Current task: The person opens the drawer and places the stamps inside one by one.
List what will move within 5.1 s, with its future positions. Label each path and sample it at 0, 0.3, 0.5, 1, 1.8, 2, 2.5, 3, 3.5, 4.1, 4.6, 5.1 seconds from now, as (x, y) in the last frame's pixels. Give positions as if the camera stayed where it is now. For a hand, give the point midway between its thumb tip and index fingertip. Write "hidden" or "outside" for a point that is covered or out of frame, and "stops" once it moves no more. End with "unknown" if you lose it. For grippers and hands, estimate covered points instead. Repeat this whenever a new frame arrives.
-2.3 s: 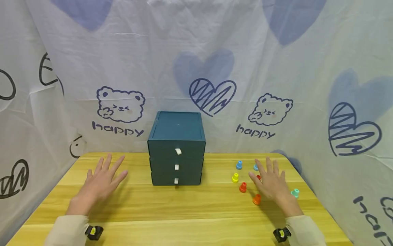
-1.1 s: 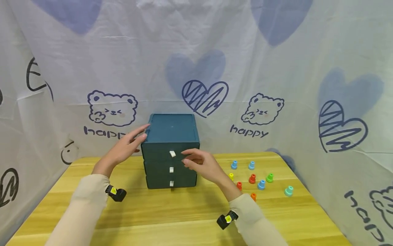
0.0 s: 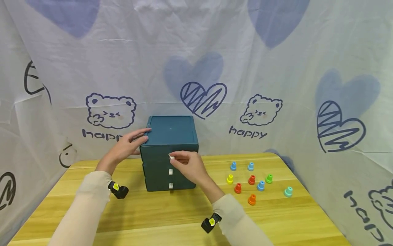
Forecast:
teal drawer with white pull tab: (169, 153) (169, 157) (168, 159) (169, 165) (168, 171) stops
right hand: (170, 156) (170, 162) (169, 165) (169, 175) (169, 186) (169, 186) (182, 187) (211, 178) (230, 172) (241, 174) (252, 176) (258, 178)

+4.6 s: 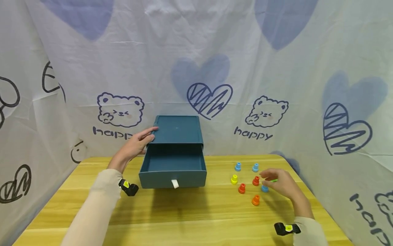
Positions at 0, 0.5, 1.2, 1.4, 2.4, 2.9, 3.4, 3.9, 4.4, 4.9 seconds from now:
blue stamp: (265, 187) (265, 187) (265, 187) (265, 187) (264, 188) (263, 188) (262, 182) (254, 178) (244, 168) (232, 160)
right hand: (256, 176) (262, 179) (264, 183) (264, 182) (259, 184) (257, 183) (257, 177) (249, 172) (240, 164) (229, 157)

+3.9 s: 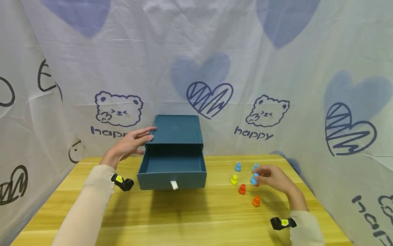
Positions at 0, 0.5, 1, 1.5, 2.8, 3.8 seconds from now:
blue stamp: (255, 179) (245, 169) (233, 161) (222, 155) (191, 153) (174, 159)
right hand: (249, 173) (240, 165) (229, 157) (218, 152) (190, 149) (173, 157)

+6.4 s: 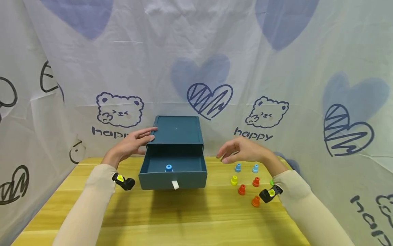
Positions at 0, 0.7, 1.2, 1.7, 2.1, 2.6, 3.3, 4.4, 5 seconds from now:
red stamp: (242, 189) (242, 189) (242, 189) (242, 189) (242, 189) (241, 189) (240, 188) (241, 186) (235, 182)
right hand: (217, 158) (228, 169) (236, 177) (239, 180) (239, 181) (237, 183) (237, 184) (238, 182) (232, 177)

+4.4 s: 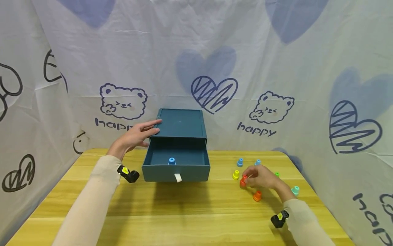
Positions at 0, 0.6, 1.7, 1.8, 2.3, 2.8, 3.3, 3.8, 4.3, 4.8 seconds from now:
red stamp: (244, 181) (238, 177) (232, 171) (232, 171) (231, 169) (229, 165) (227, 156) (223, 149) (218, 146) (207, 145)
right hand: (240, 177) (234, 172) (229, 167) (228, 167) (227, 165) (226, 160) (223, 153) (220, 146) (215, 143) (204, 142)

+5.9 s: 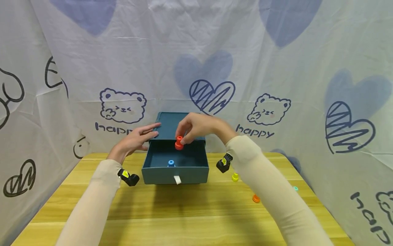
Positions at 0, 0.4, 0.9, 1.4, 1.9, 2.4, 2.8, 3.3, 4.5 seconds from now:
red stamp: (179, 143) (173, 145) (170, 151) (163, 162) stops
right hand: (179, 140) (172, 142) (169, 148) (169, 151) (173, 148) (182, 145) (191, 146) (201, 148) (220, 157)

